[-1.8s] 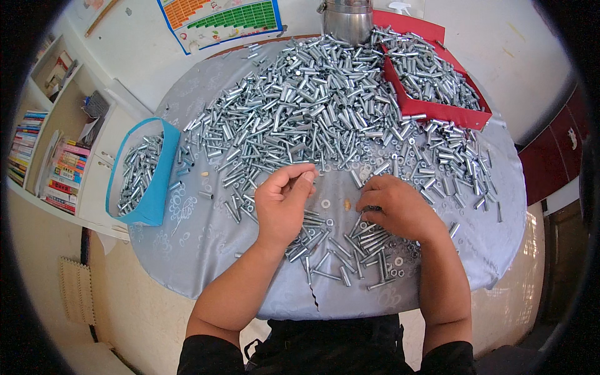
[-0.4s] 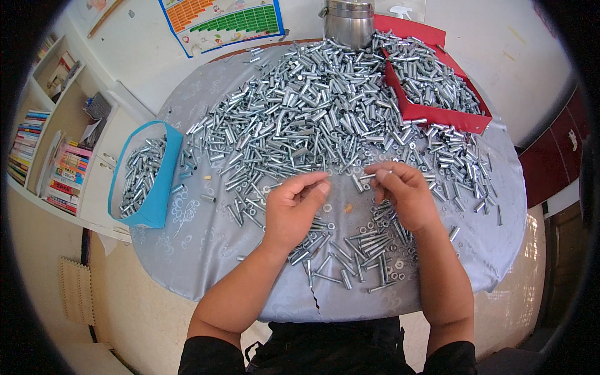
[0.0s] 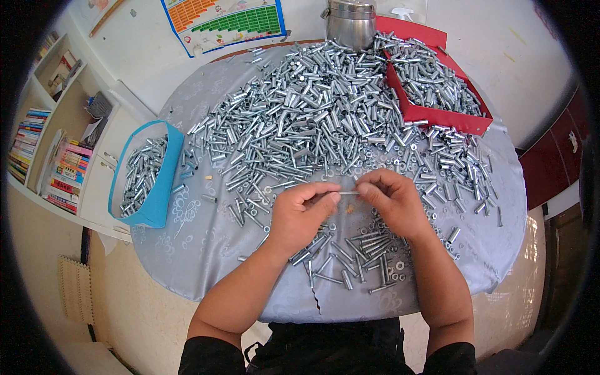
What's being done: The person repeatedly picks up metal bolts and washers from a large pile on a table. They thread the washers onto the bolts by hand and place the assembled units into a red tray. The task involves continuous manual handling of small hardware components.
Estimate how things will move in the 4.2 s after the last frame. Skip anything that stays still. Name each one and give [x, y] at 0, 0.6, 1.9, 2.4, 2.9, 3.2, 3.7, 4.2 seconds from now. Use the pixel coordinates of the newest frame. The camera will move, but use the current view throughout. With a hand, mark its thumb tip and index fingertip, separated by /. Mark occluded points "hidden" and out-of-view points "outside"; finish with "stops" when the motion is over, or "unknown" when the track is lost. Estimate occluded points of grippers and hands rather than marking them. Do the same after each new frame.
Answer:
silver threaded bolt: [348, 193] [337, 181] [334, 177] [336, 179] [337, 181] [340, 183] stops
silver metal sleeve: [362, 181] [367, 177] [331, 178] [333, 179] [335, 181] [338, 183] stops
flat metal washer: hidden hidden hidden [370, 181] [366, 181] [364, 180] [361, 181] [354, 183]
left hand: [335, 199]/[338, 188] [323, 187]/[324, 178] [323, 186]/[326, 173] unknown
right hand: [362, 190]/[360, 189] [368, 186]/[365, 172] [388, 170]/[389, 163] [374, 185]/[375, 177] [370, 189]/[370, 183] [370, 182]/[370, 178] [370, 184]/[369, 179] [360, 191]/[362, 185]

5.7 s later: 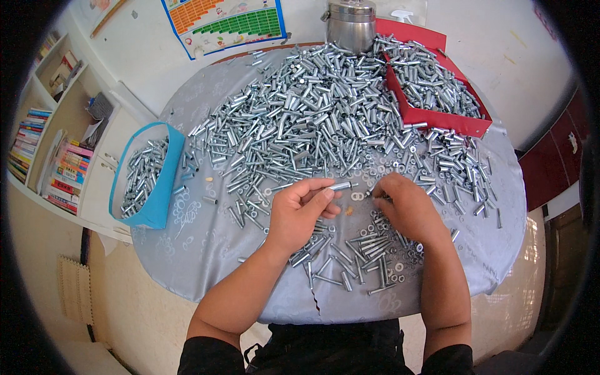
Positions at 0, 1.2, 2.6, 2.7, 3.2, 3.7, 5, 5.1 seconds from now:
small hex nut: hidden [387, 170] [357, 181] [355, 181] [357, 181] [359, 179] [362, 187] [358, 186]
right hand: [382, 202]/[382, 195] [394, 174]/[394, 173] [360, 185]/[362, 181] [360, 186]/[361, 182] [360, 185]/[359, 181] [370, 176]/[364, 170] [367, 181]/[365, 189] [362, 183]/[360, 183]

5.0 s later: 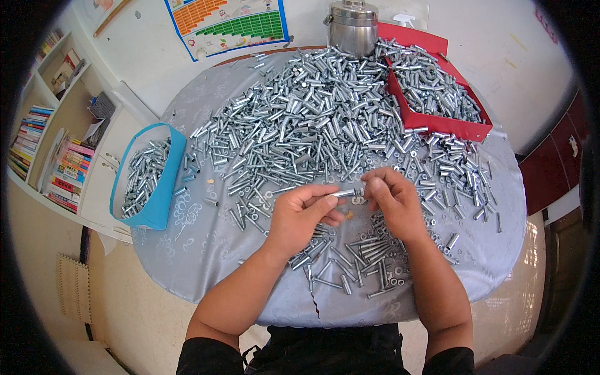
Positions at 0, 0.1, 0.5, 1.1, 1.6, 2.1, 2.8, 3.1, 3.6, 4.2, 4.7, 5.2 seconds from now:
left hand: [332, 199]/[338, 189] [331, 198]/[337, 189] [331, 197]/[336, 187] [329, 197]/[335, 185] [329, 196]/[334, 186] [329, 199]/[334, 190] [330, 207]/[334, 193] [332, 213]/[337, 198] [317, 196]/[315, 177] [305, 188]/[306, 179] [311, 203]/[313, 196] [304, 227]/[304, 218]
right hand: [367, 185]/[366, 193] [363, 187]/[361, 187] [366, 187]/[360, 186] [361, 189]/[359, 187] [363, 184]/[360, 192] [362, 191]/[358, 193] [357, 197]/[353, 197] [358, 200]/[355, 198] [440, 140]/[424, 128] [416, 157]/[406, 160] [405, 161]/[399, 164] [415, 156]/[409, 159]

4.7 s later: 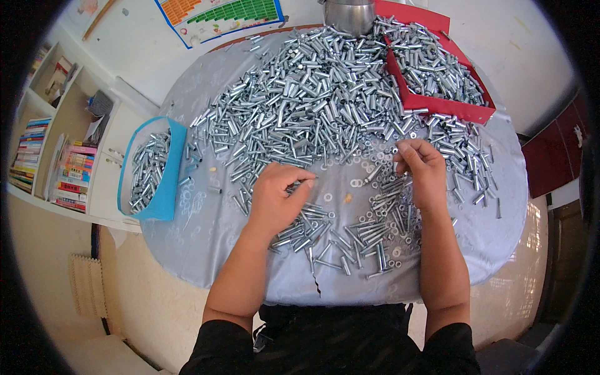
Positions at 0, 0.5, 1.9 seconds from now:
silver threaded bolt: hidden [301, 202] [324, 174]
left hand: [311, 188]/[312, 181] [305, 211]/[305, 202] [316, 182]/[322, 171]
right hand: [404, 145]/[398, 148] [414, 141]/[408, 143] [380, 157]/[380, 146]

